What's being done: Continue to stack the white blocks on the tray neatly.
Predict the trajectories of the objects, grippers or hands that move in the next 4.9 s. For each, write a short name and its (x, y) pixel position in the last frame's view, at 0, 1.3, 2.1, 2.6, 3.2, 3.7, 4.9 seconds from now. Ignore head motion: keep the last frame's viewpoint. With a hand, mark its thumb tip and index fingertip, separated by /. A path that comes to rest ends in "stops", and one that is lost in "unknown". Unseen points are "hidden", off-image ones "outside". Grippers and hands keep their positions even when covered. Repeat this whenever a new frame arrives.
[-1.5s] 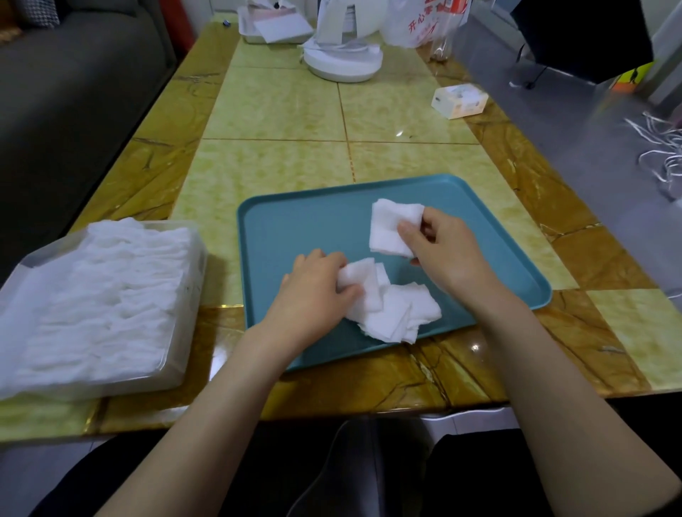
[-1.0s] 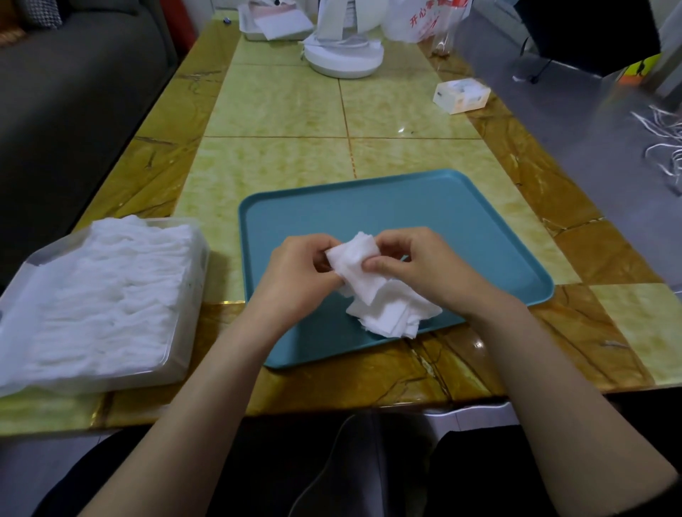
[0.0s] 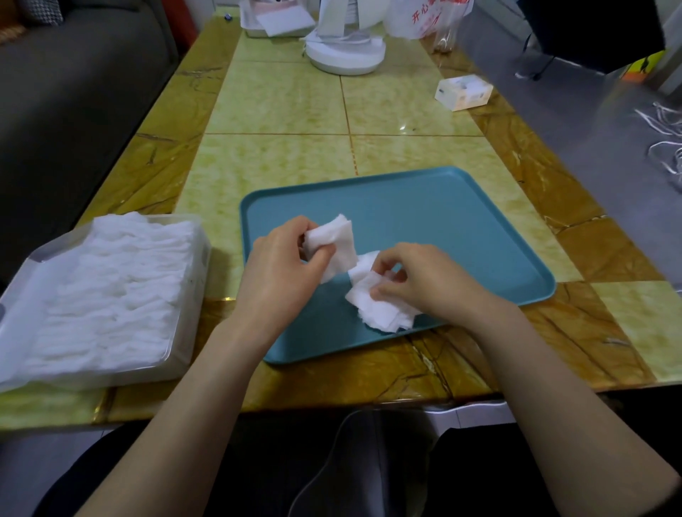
stack of white cotton pads: (330, 245) (351, 254) (360, 271) (363, 278) (364, 281) (367, 256) (359, 244)
left hand: (327, 241)/(319, 245) (339, 229)/(351, 251) (343, 244)/(337, 270) (345, 249)/(350, 268) (350, 249)/(348, 272) (375, 262)/(372, 248) (349, 243)/(360, 245)
right hand: (367, 290)/(368, 279) (374, 218)/(377, 219) (369, 234)/(360, 238) (347, 251)/(349, 251) (347, 257)/(351, 257) (364, 227)/(368, 228) (360, 222)/(373, 224)

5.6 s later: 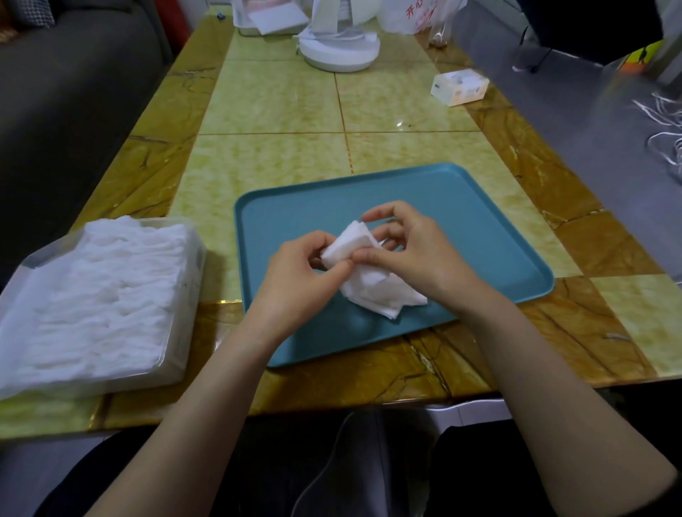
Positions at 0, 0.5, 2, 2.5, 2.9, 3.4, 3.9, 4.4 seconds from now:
stack of white cotton pads: (351, 250) (335, 247) (341, 243) (339, 243) (339, 241) (325, 229) (358, 258) (338, 243)
white cotton pad: hidden (403, 282) (384, 214) (364, 237) (367, 230) (382, 216) hidden hidden
left hand: (351, 257)/(352, 257) (324, 249)/(324, 250) (336, 241)/(332, 253) (338, 245)/(340, 251) (338, 238)/(339, 247) (315, 225)/(322, 230) (354, 250)/(355, 257) (334, 241)/(331, 239)
right hand: (347, 250)/(361, 217) (382, 280)/(394, 260) (398, 200)/(396, 205) (374, 233)/(370, 230) (371, 226)/(367, 222) (387, 209)/(386, 207) (355, 245)/(357, 230) (376, 228)/(378, 214)

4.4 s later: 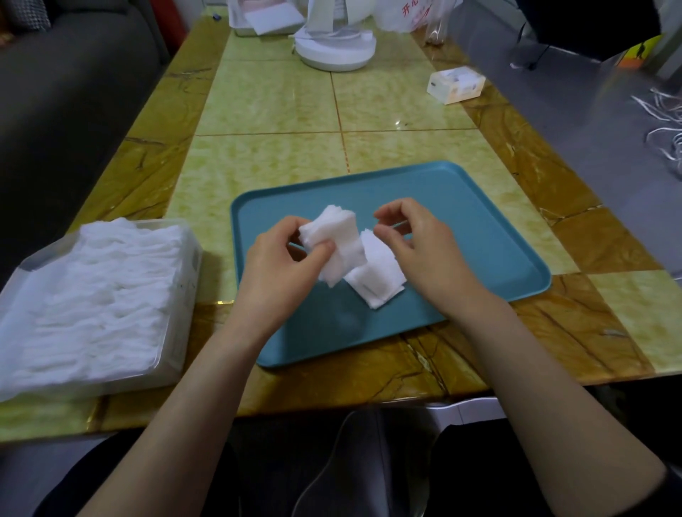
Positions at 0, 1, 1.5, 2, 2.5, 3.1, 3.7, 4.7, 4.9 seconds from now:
stack of white cotton pads: (334, 243) (317, 239) (321, 243) (334, 247) (353, 261) (322, 239) stops
white cotton pad: hidden (378, 233) (379, 236) (355, 272) hidden hidden hidden hidden hidden
white cotton pad: hidden hidden (374, 297) (374, 297) (374, 297) (372, 294) (394, 225) (376, 240) (377, 252)
left hand: (329, 241)/(325, 239) (307, 235)/(301, 235) (310, 239)/(305, 237) (334, 256)/(332, 259) (345, 257)/(348, 258) (315, 238)/(307, 233) stops
right hand: (371, 227)/(373, 213) (390, 214)/(388, 220) (375, 218)/(376, 222) (343, 258)/(345, 254) (345, 254)/(353, 246) (364, 299)/(371, 272) (388, 222)/(404, 202) (383, 227)/(384, 232) (384, 233)/(384, 237)

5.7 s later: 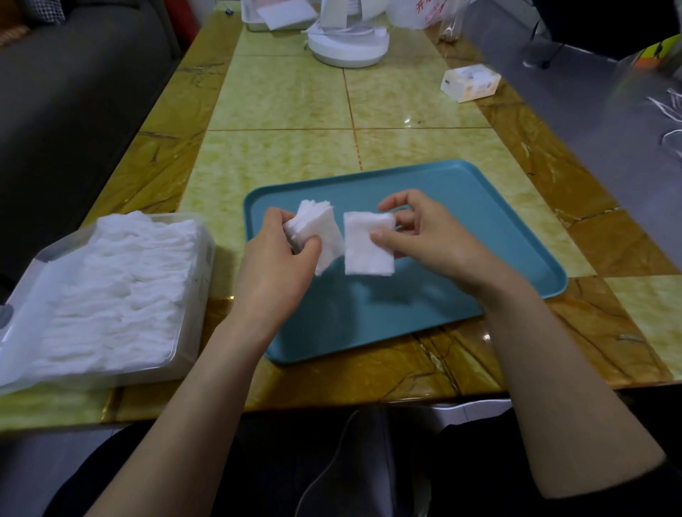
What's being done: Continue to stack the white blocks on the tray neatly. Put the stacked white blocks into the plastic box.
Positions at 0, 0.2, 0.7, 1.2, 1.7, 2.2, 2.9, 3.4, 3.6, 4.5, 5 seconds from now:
stack of white cotton pads: (317, 233) (332, 231) (355, 245) (352, 254) (303, 233) (176, 183) (132, 197) (130, 223) (129, 223) (113, 233) (117, 236)
white cotton pad: (369, 243) (354, 273) hidden hidden hidden hidden hidden hidden hidden hidden hidden
left hand: (312, 232)/(299, 222) (334, 243)/(324, 232) (350, 236)/(349, 239) (339, 256)/(348, 241) (185, 227)/(190, 204) (145, 243)/(176, 225) (163, 227)/(178, 216) (164, 240)/(181, 235) (161, 237)/(176, 231) (162, 243)/(176, 232) (113, 261)/(132, 242)
right hand: (371, 232)/(376, 211) (354, 261)/(351, 237) (356, 233)/(366, 211) (348, 262)/(344, 211) (319, 233)/(330, 219) (194, 197)/(201, 168) (155, 214)/(163, 200) (177, 242)/(170, 221) (170, 241)/(171, 217) (164, 227)/(179, 225) (190, 242)/(169, 237)

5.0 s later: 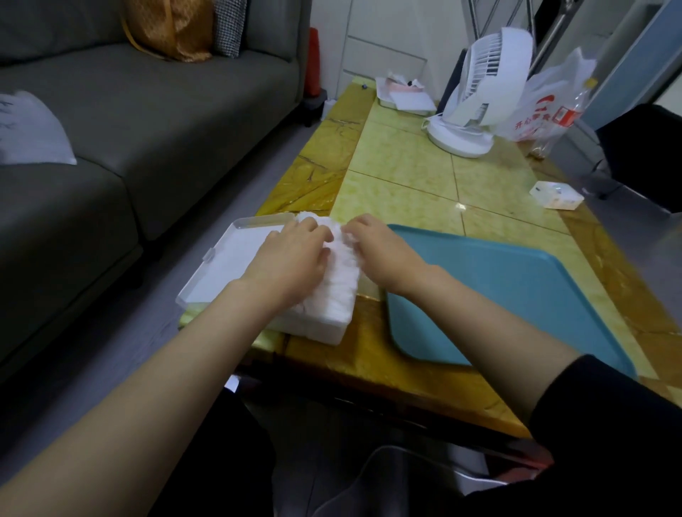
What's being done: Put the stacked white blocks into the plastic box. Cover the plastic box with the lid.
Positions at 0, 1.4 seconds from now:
hinged plastic box lid: (230, 261) (313, 251)
left hand: (325, 243)/(329, 234) (319, 294)/(329, 280)
right hand: (359, 247)/(342, 238) (363, 273)/(361, 235)

